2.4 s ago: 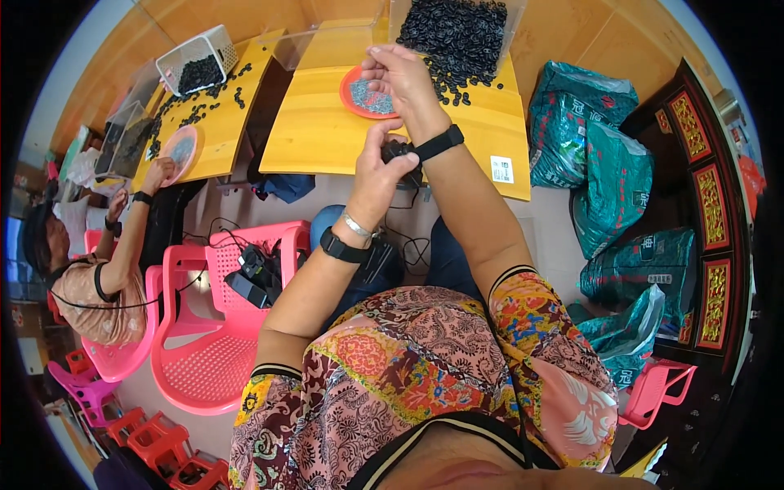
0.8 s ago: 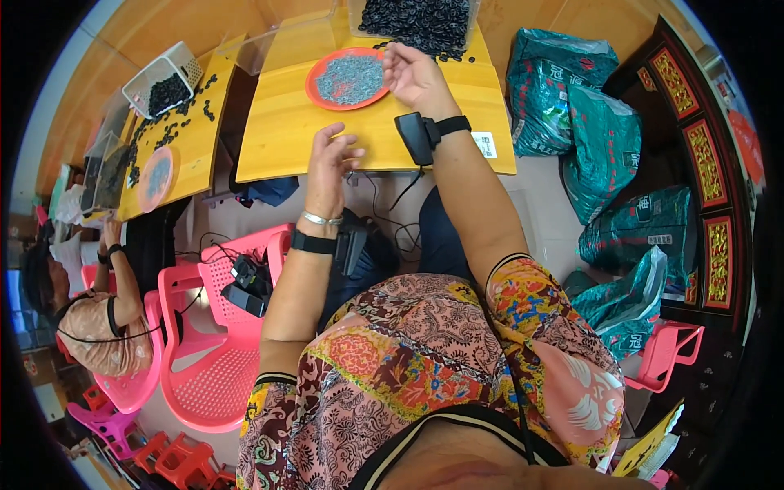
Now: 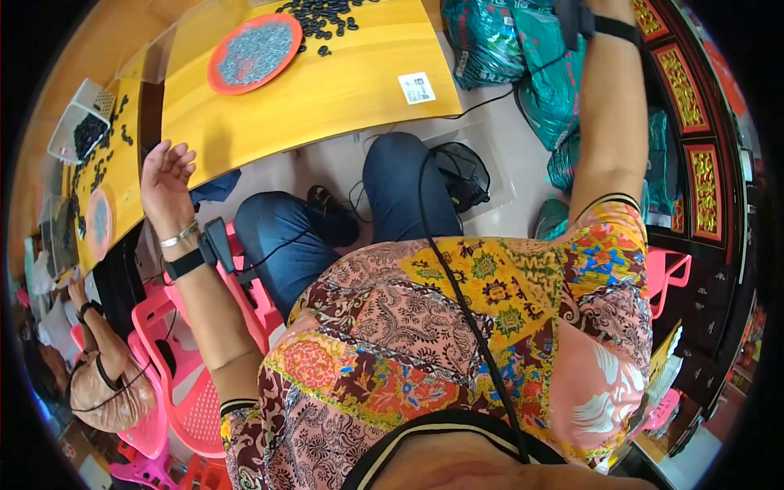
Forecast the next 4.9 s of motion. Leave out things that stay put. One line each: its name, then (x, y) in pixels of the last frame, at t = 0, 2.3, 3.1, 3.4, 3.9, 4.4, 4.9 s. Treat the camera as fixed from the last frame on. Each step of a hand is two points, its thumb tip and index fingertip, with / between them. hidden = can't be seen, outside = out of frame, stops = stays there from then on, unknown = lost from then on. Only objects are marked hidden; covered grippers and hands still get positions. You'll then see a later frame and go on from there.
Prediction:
orange plate of small metal pins: (255, 53) (255, 53) (255, 53) (255, 53) (255, 53) (258, 69) (229, 99)

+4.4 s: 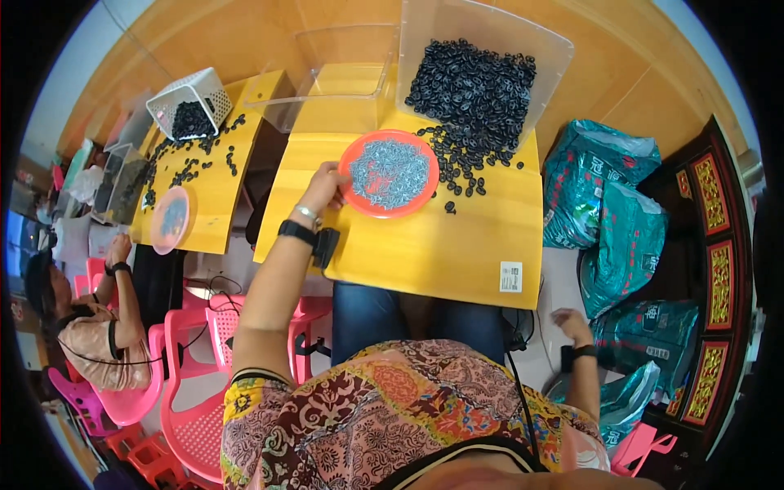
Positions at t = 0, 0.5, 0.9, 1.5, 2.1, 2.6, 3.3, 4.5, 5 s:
orange plate of small metal pins: (388, 173) (359, 190) (333, 190) (340, 189) (348, 191) (344, 202) (370, 201) (387, 182) (388, 184)
left hand: (342, 178)/(340, 171) (314, 200)/(311, 182) (292, 206)/(289, 193) (296, 207)/(297, 197) (311, 207)/(310, 209) (307, 216)/(309, 221) (340, 224)/(346, 223) (344, 226)/(331, 210) (344, 227)/(331, 210)
right hand: (555, 319)/(549, 314) (490, 198)/(488, 178) (442, 199)/(444, 186) (404, 136)/(405, 134) (403, 144)/(403, 143) (429, 177)/(432, 177) (406, 188)/(410, 182) (429, 173)/(430, 163) (432, 171)/(432, 163)

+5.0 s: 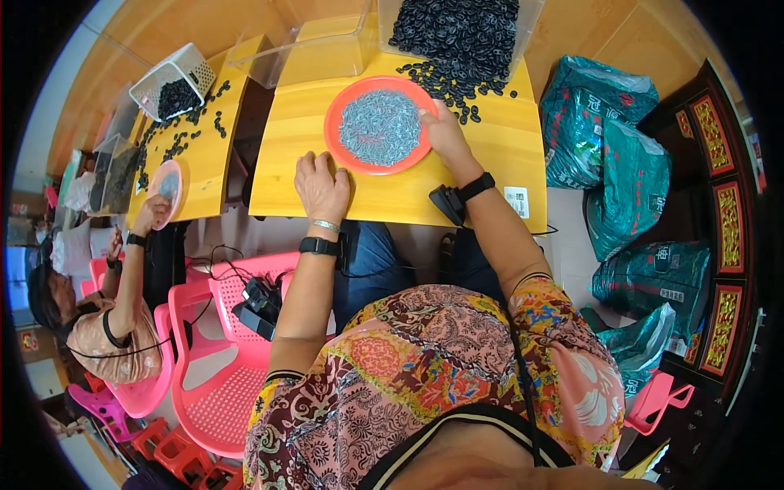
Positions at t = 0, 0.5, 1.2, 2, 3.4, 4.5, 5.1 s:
orange plate of small metal pins: (381, 125) (381, 121) (358, 129) (381, 112) (375, 126) (374, 127) (274, 144)
left hand: (340, 171)/(326, 155) (338, 171)/(325, 155) (338, 161)/(332, 141) (316, 159)/(335, 152) (325, 154)/(333, 139) (352, 163)/(348, 139) (270, 179)/(258, 163)
right hand: (424, 109)/(423, 103) (421, 109)/(420, 101) (398, 120)/(393, 111) (417, 104)/(418, 91) (413, 103)/(408, 95) (412, 106)/(405, 98) (375, 100)/(371, 88)

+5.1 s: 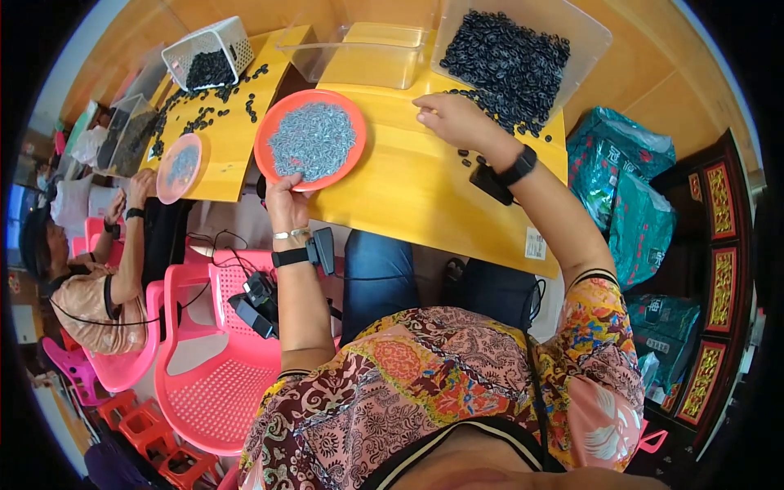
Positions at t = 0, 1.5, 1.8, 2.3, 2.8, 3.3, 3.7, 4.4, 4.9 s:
orange plate of small metal pins: (311, 140) (324, 145) (325, 146) (328, 145) (335, 142) stops
empty clear plastic box: (361, 47) (361, 47) (361, 47) (361, 47) (365, 36) (377, 38) (368, 46) stops
bunch of small black oval plastic pieces: (492, 118) (492, 118) (492, 118) (492, 118) (492, 118) (492, 118) (492, 118) (492, 118) (479, 130)
left hand: (298, 175)/(288, 156) (305, 177)/(298, 158) (306, 178)/(299, 158) (303, 174)/(302, 159) (283, 186)/(280, 177) (284, 169)/(284, 167) (280, 165)/(283, 166) (274, 171)/(269, 168) (402, 197)/(390, 164)
right hand: (422, 118)/(418, 106) (409, 106)/(405, 100) (406, 107)/(404, 101) (443, 135)/(447, 136) (386, 57)/(391, 51) (412, 64)/(416, 55) (572, 162)/(582, 150) (546, 169)/(547, 156) (461, 114)/(448, 101)

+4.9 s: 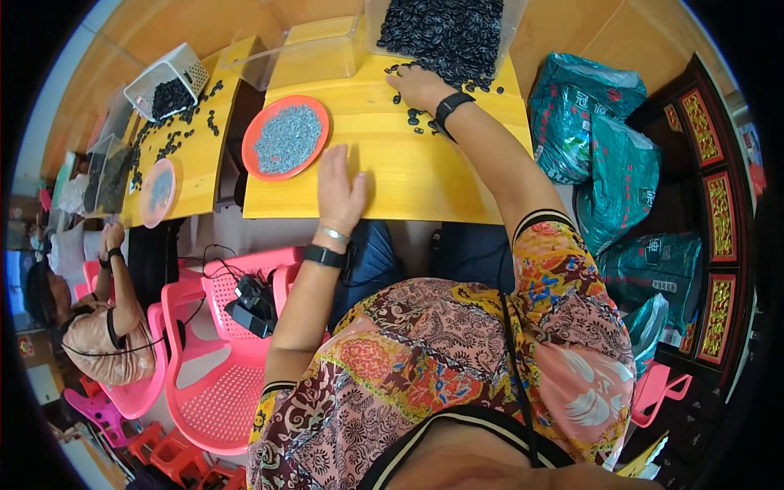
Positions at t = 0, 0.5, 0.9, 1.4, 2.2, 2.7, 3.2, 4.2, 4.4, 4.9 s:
bunch of small black oval plastic pieces: (423, 98) (414, 122) (403, 139) (401, 142) (414, 133) (419, 125) (419, 125) (413, 123) (411, 120) (425, 111)
left hand: (357, 175)/(339, 147) (387, 179)/(364, 146) (389, 181)/(366, 146) (400, 194)/(392, 158) unknown
right hand: (404, 88)/(390, 78) (401, 135)/(391, 122) (389, 102)/(371, 91) (408, 127)/(395, 111) (427, 117)/(440, 95) (489, 89)/(497, 77) (480, 94)/(487, 80) (443, 128)/(450, 98) (434, 126)/(437, 98) (352, 218)/(335, 182)

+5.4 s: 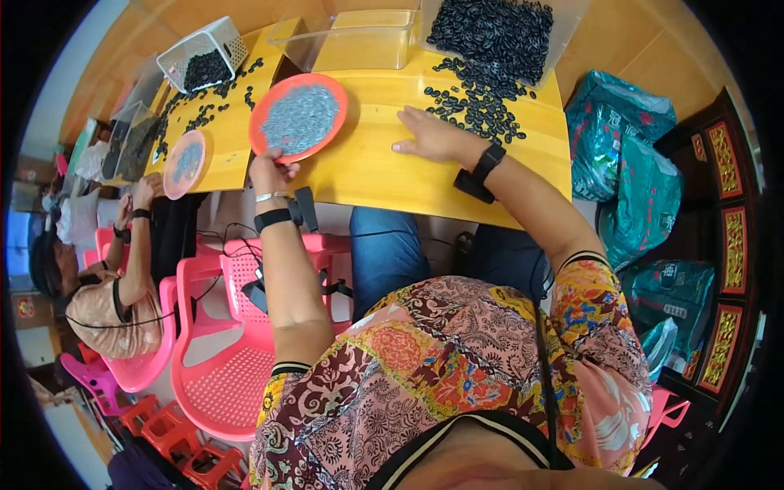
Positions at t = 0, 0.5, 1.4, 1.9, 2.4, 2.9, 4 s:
orange plate of small metal pins: (299, 118) (238, 135) (310, 121) (314, 127) (323, 125) stops
bunch of small black oval plastic pieces: (478, 108) (478, 108) (478, 108) (478, 108) (478, 108) (460, 115) (460, 128)
left hand: (275, 151)/(279, 151) (220, 171)/(226, 169) (290, 150)/(293, 148) (292, 159)/(302, 160) (309, 168)/(312, 165) (449, 161)/(450, 134) (435, 201)/(429, 161)
right hand: (392, 150)/(398, 114) (299, 173)/(298, 137) (390, 75)/(411, 68) (525, 108)/(534, 104) (500, 125)/(503, 105) (464, 124)/(457, 115) (433, 100)/(430, 98)

